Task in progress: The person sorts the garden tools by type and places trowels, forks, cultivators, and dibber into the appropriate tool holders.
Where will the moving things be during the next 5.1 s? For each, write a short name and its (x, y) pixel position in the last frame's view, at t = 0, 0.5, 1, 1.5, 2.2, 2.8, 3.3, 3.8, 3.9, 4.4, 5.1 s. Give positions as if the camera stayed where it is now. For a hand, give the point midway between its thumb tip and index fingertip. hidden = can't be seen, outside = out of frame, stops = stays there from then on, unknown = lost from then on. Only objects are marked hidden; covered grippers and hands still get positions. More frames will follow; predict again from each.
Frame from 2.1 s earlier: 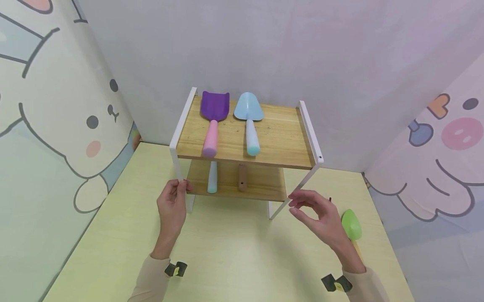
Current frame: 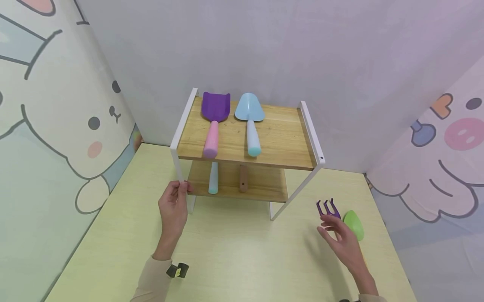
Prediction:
purple hand cultivator with pink handle: (332, 215) (332, 215) (332, 215) (332, 215) (332, 228) (332, 228) (330, 227) (329, 229) (329, 230) (325, 234) (317, 240)
right hand: (323, 228) (334, 232) (342, 235) (345, 240) (339, 244) (338, 243) (336, 244) (334, 248) (333, 249) (331, 251) (325, 257)

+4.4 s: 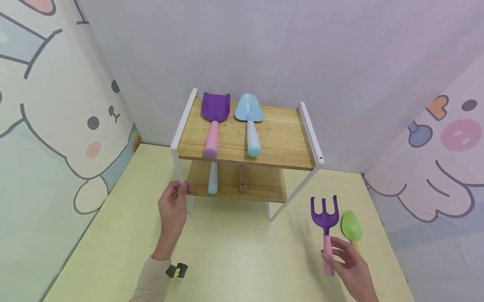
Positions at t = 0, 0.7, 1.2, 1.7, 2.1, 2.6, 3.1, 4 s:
purple hand cultivator with pink handle: (326, 232) (320, 237) (310, 238) (296, 237) (287, 231) (278, 221) (275, 211) (273, 192)
right hand: (330, 251) (324, 257) (314, 258) (300, 256) (291, 252) (283, 244) (278, 233) (272, 210)

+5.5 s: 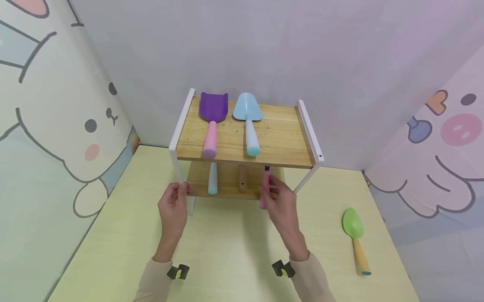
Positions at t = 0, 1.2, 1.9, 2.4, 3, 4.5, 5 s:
right hand: (263, 184) (266, 180) (266, 170) (265, 172) (263, 183) (289, 208) (302, 213)

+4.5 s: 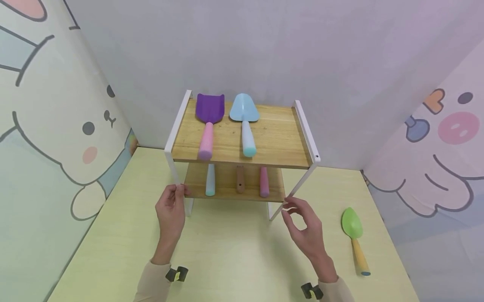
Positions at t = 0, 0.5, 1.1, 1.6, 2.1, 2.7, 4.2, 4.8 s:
right hand: (287, 209) (299, 213) (314, 221) (325, 226) (335, 230) (350, 238) (360, 253) (357, 254)

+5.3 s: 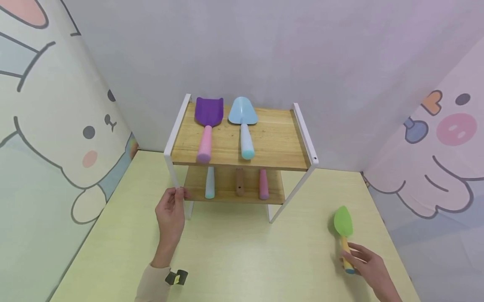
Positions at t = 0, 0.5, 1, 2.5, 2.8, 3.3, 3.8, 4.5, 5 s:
green trowel with yellow handle: (344, 237) (341, 228) (341, 223) (340, 214) (334, 213) (316, 208) (304, 193) (290, 168) (286, 155)
right hand: (350, 252) (346, 244) (346, 240) (350, 243) (345, 243) (331, 242) (323, 225) (306, 195) (300, 175)

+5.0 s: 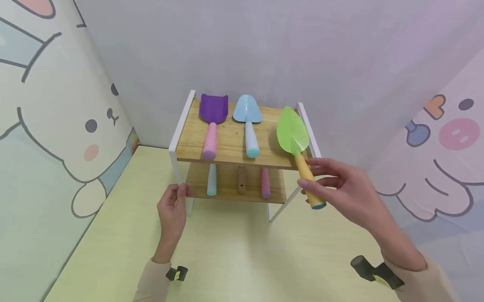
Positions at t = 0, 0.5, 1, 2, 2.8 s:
green trowel with yellow handle: (297, 154) (294, 150) (293, 145) (285, 129) (286, 128)
right hand: (305, 175) (302, 168) (298, 158) (287, 141) (294, 134)

